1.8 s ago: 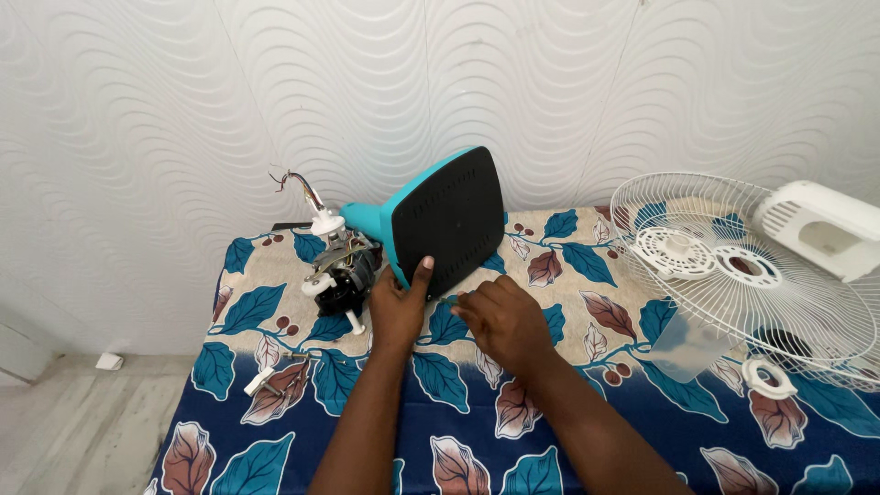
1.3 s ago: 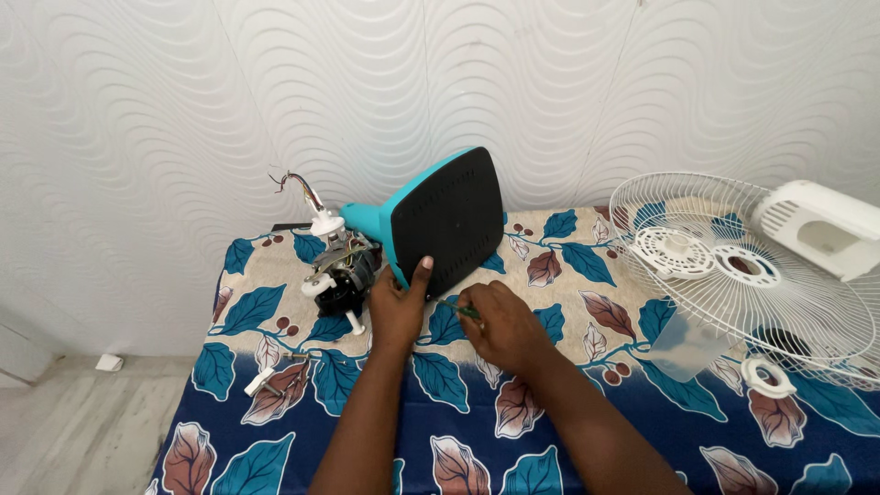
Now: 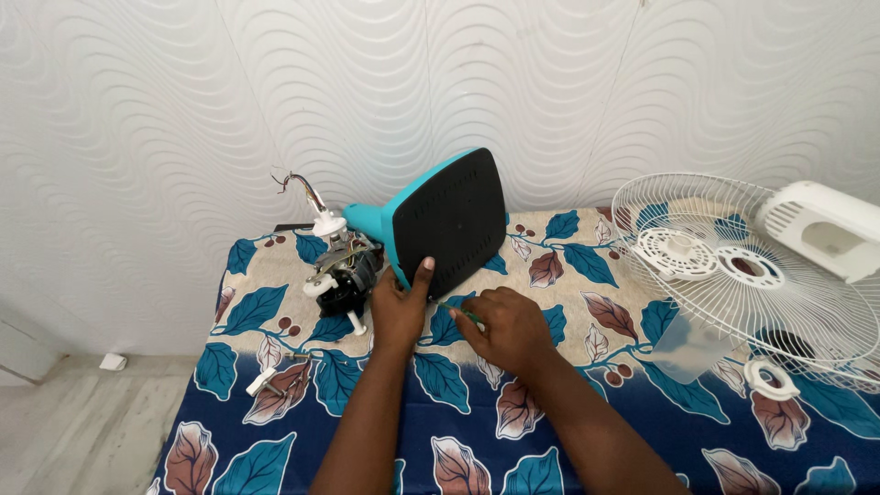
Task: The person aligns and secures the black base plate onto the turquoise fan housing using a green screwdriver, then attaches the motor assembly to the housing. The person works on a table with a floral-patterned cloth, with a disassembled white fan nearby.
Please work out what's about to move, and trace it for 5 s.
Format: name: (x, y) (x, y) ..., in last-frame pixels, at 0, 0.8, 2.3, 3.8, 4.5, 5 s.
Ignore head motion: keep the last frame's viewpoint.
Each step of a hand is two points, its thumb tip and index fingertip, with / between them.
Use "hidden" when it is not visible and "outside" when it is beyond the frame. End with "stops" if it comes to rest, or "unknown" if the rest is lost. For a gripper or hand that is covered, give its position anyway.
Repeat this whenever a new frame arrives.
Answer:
turquoise fan housing with black base plate: (441, 224) (442, 224) (454, 242) stops
green screwdriver: (465, 312) (449, 306) (539, 256) stops
small silver screw: (430, 298) (430, 299) hidden (408, 310) stops
left hand: (430, 260)/(424, 264) (430, 260)/(426, 266) (422, 308)/(392, 282) (312, 390)/(290, 376) (294, 404)/(269, 389) (303, 405)/(279, 395)
right hand: (452, 316)/(464, 314) (450, 314)/(459, 311) (502, 260)/(530, 267) stops

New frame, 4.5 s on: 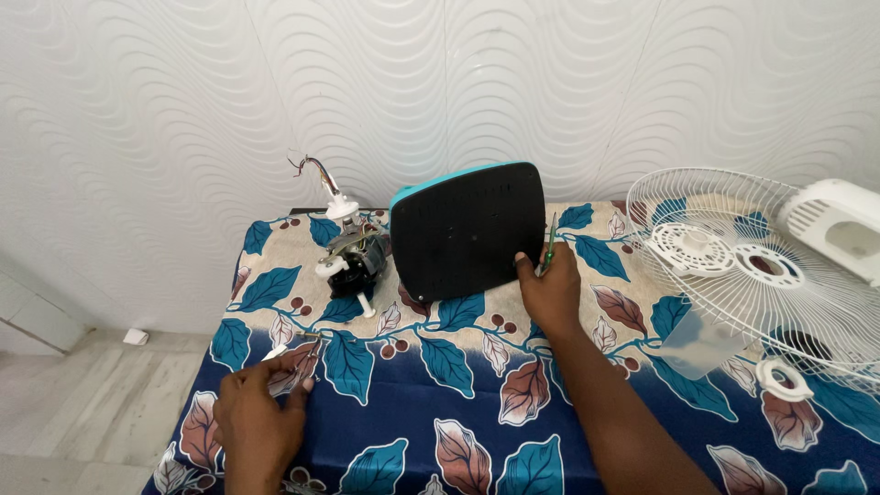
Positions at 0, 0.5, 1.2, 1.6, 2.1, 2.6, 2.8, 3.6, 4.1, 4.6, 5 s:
green screwdriver: (550, 247) (549, 248) (549, 248) (549, 247) (551, 247) (551, 248) (551, 247) (565, 247) (501, 279) (493, 289) (497, 283)
left hand: (309, 384)/(285, 367) (318, 385)/(294, 374) (338, 375)/(320, 350) (349, 379)/(323, 359) (354, 359)/(350, 361) (432, 333)/(437, 329) (469, 319)/(465, 320) (481, 297)/(484, 292) (466, 279)/(472, 274) (465, 282)/(471, 271) (473, 286)/(477, 278)
right hand: (518, 256)/(543, 262) (519, 257)/(543, 263) (520, 257)/(542, 262) (520, 254)/(542, 261) (522, 254)/(542, 261) (522, 254)/(543, 261) (523, 254)/(544, 261) (547, 240)/(551, 262) (488, 289)/(493, 290) (475, 298)/(477, 288) (480, 289)/(480, 286)

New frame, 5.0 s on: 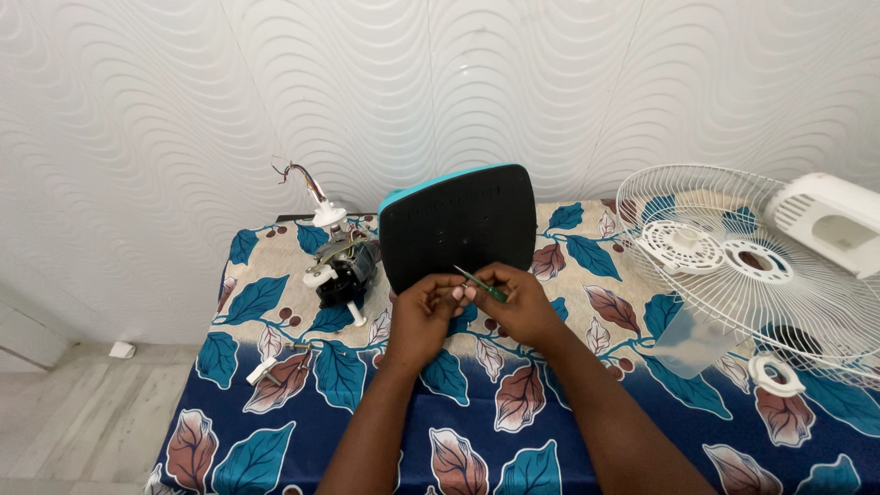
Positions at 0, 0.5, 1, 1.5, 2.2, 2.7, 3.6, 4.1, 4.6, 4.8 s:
green screwdriver: (485, 286) (491, 281) (540, 262) (536, 261) (543, 258) (549, 274) (551, 274) (552, 271) (543, 264) (546, 265)
left hand: (461, 290)/(465, 282) (457, 291)/(450, 286) (429, 267)/(364, 244) (421, 266)/(387, 250) (429, 267)/(392, 255) (432, 267)/(393, 257) (428, 267)/(400, 253) (428, 268)/(399, 250) (431, 271)/(403, 251) (435, 276)/(419, 260)
right hand: (468, 293)/(468, 290) (475, 285)/(478, 280) (530, 268)/(535, 264) (526, 267)/(533, 260) (539, 261)/(547, 258) (542, 278)/(558, 276) (542, 276)/(553, 267) (541, 269)/(555, 267) (545, 272)/(548, 261) (543, 271)/(546, 257)

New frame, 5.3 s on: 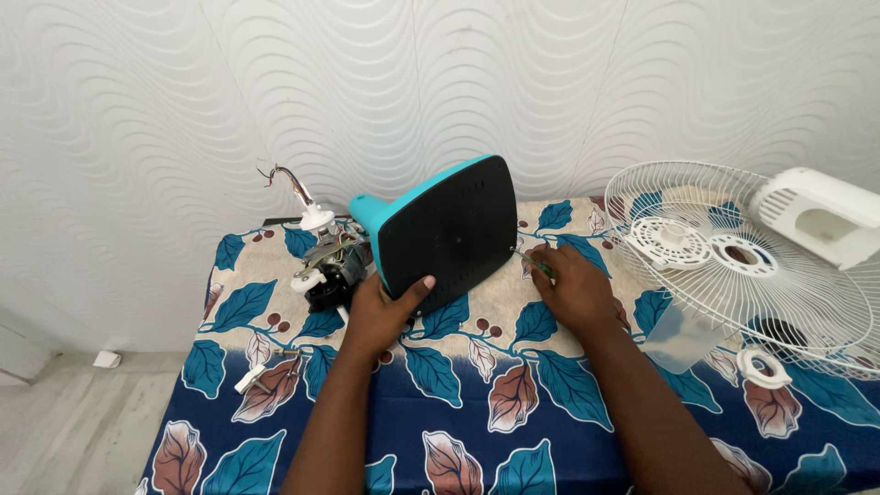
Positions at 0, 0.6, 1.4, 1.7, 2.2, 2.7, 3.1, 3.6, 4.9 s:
right hand: (532, 270)/(534, 254) (535, 270)/(535, 253) (538, 265)/(543, 254) (537, 252)/(549, 269) (536, 266)/(540, 254) (539, 268)/(539, 252) (543, 271)/(544, 259) (535, 260)/(538, 251) (532, 260)/(543, 264)

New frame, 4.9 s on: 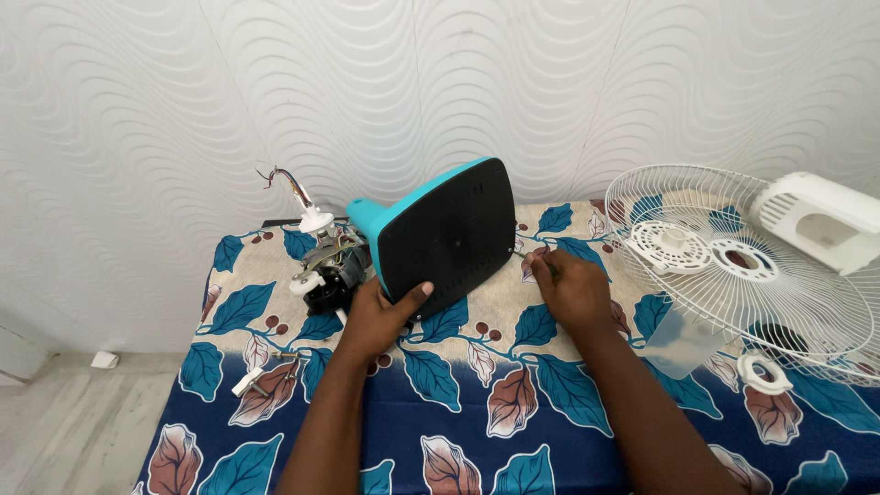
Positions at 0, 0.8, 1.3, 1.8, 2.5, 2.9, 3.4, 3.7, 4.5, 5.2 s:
turquoise fan housing with black base plate: (440, 235) (438, 235) (438, 233) (437, 232) (439, 232) (437, 233) (438, 233) (439, 232) (445, 237) (458, 241)
green screwdriver: (535, 260) (529, 256) (539, 260) (540, 262) (540, 261) (539, 262) (534, 279) (510, 307) (515, 311) (521, 314)
left hand: (430, 287)/(417, 282) (430, 287)/(416, 287) (429, 285)/(416, 282) (429, 284)/(417, 282) (430, 286)/(417, 281) (429, 286)/(418, 278) (430, 281)/(417, 284) (429, 283)/(416, 283) (433, 290)/(419, 288) (442, 301)/(433, 282)
right hand: (531, 261)/(543, 265) (531, 259)/(542, 259) (539, 265)/(539, 254) (527, 260)/(539, 261) (531, 256)/(542, 262) (524, 263)/(535, 258) (519, 280)/(529, 276) (506, 316)/(503, 300) (462, 329)/(462, 321) (539, 244)/(542, 231)

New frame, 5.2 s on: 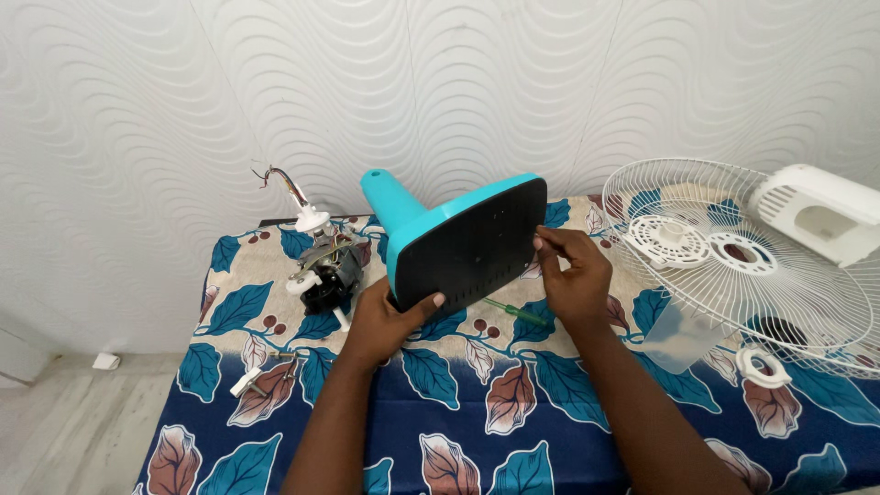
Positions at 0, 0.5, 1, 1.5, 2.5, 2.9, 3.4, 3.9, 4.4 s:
small silver screw: (538, 234) (558, 209) (557, 204) (552, 198) hidden hidden hidden (538, 197) (538, 197)
right hand: (538, 241)/(541, 228) (555, 218)/(563, 208) (557, 210)/(564, 200) (552, 203)/(560, 194) (546, 188)/(554, 179) (547, 196)/(543, 168) (550, 209)/(545, 185) (541, 209)/(558, 172) (509, 289)/(529, 295)

